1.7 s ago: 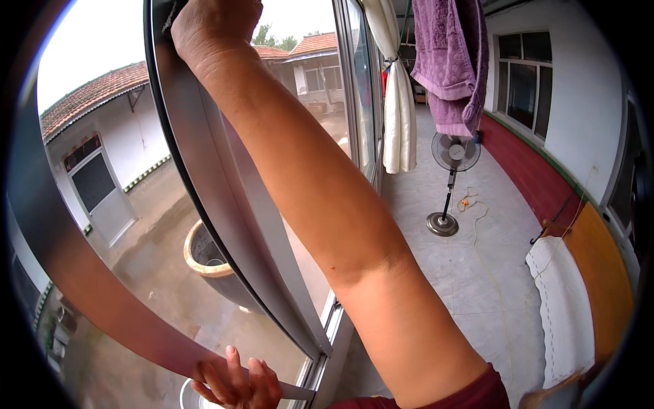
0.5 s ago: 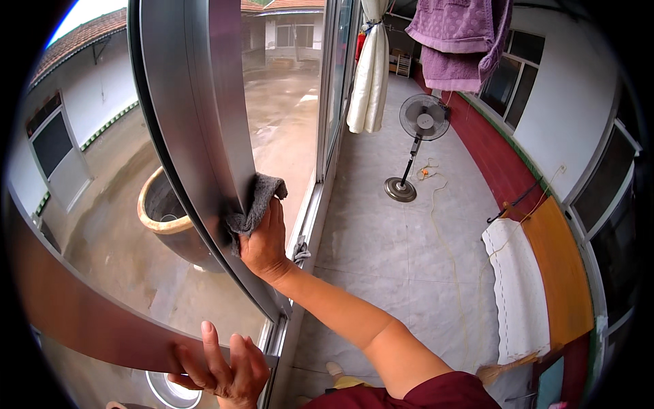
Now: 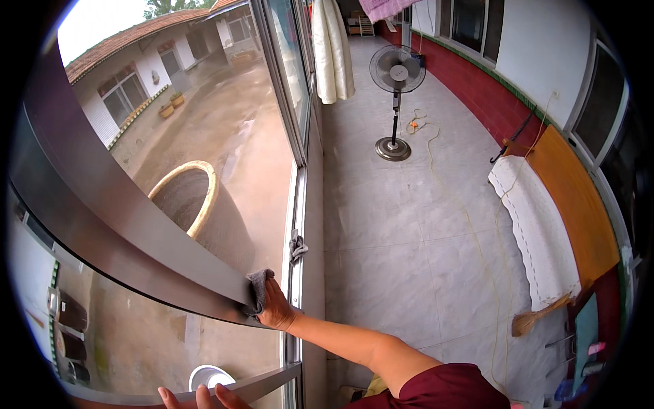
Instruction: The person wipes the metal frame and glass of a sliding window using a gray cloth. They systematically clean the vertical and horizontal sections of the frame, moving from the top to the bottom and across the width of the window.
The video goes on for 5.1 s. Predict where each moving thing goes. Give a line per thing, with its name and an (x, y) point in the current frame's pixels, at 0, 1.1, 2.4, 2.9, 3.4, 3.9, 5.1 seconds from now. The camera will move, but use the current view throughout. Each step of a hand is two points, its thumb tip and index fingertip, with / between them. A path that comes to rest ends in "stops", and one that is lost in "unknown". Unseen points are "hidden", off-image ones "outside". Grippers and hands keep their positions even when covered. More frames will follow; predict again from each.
gray cloth: (256, 288) (263, 291) (275, 324) (108, 234) (211, 323) (283, 333) (215, 317)
left hand: (219, 387)/(204, 387) (219, 372)/(209, 373) (191, 393)/(195, 388) outside outside outside outside
right hand: (249, 305)/(247, 282) (256, 305)/(260, 283) (276, 324)/(268, 313) (113, 301)/(94, 260) (211, 339)/(204, 323) (270, 338)/(272, 330) (215, 352)/(207, 321)

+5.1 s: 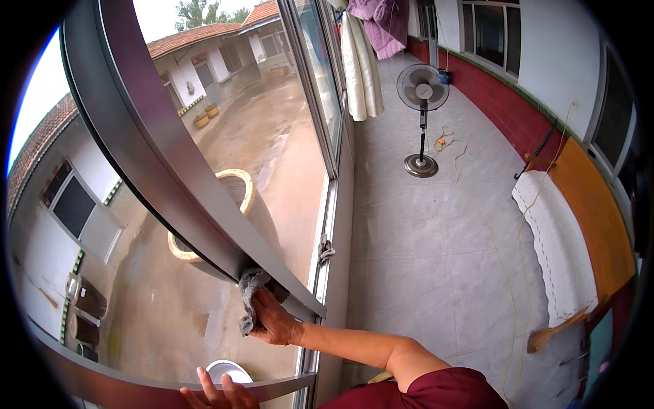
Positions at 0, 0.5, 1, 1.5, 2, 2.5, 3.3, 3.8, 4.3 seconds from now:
gray cloth: (250, 293) (172, 213) (98, 118) hidden hidden hidden (83, 52) (135, 155) (235, 257)
left hand: (231, 380)/(228, 375) (230, 376)/(230, 372) (234, 378)/(233, 374) (245, 379)/(237, 371) (254, 375)/(246, 366) (250, 383)/(245, 375) (241, 383)/(247, 383) (247, 390)/(252, 387) outside
right hand: (245, 324)/(243, 295) (176, 247)/(169, 221) (107, 143)/(97, 113) unknown

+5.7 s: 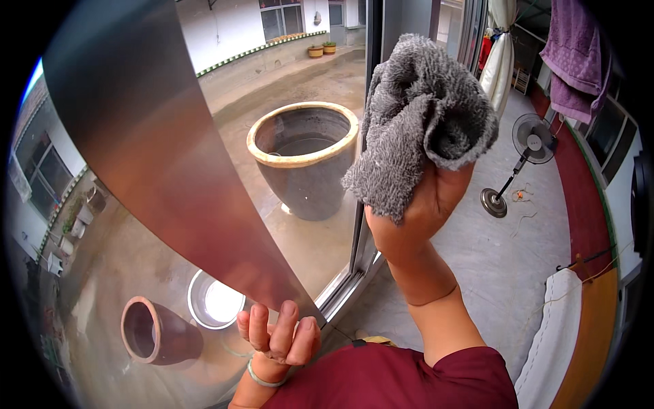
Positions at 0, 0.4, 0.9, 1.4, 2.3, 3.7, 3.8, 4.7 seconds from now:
gray cloth: (419, 118) (272, 263) (301, 284) (300, 285) hidden hidden hidden (290, 254)
metal-framed sliding window panel: (169, 174) (173, 180) (167, 38) stops
left hand: (304, 323)/(301, 321) (274, 371)/(248, 377) (258, 386)/(230, 386) (260, 379)/(233, 383) (315, 358)/(324, 342) (308, 358)/(313, 349) (309, 360)/(313, 351) (306, 381)/(305, 375)
right hand: (383, 137)/(400, 88) (245, 307)/(230, 290) (277, 311)/(272, 296) (276, 304)/(275, 283) unknown

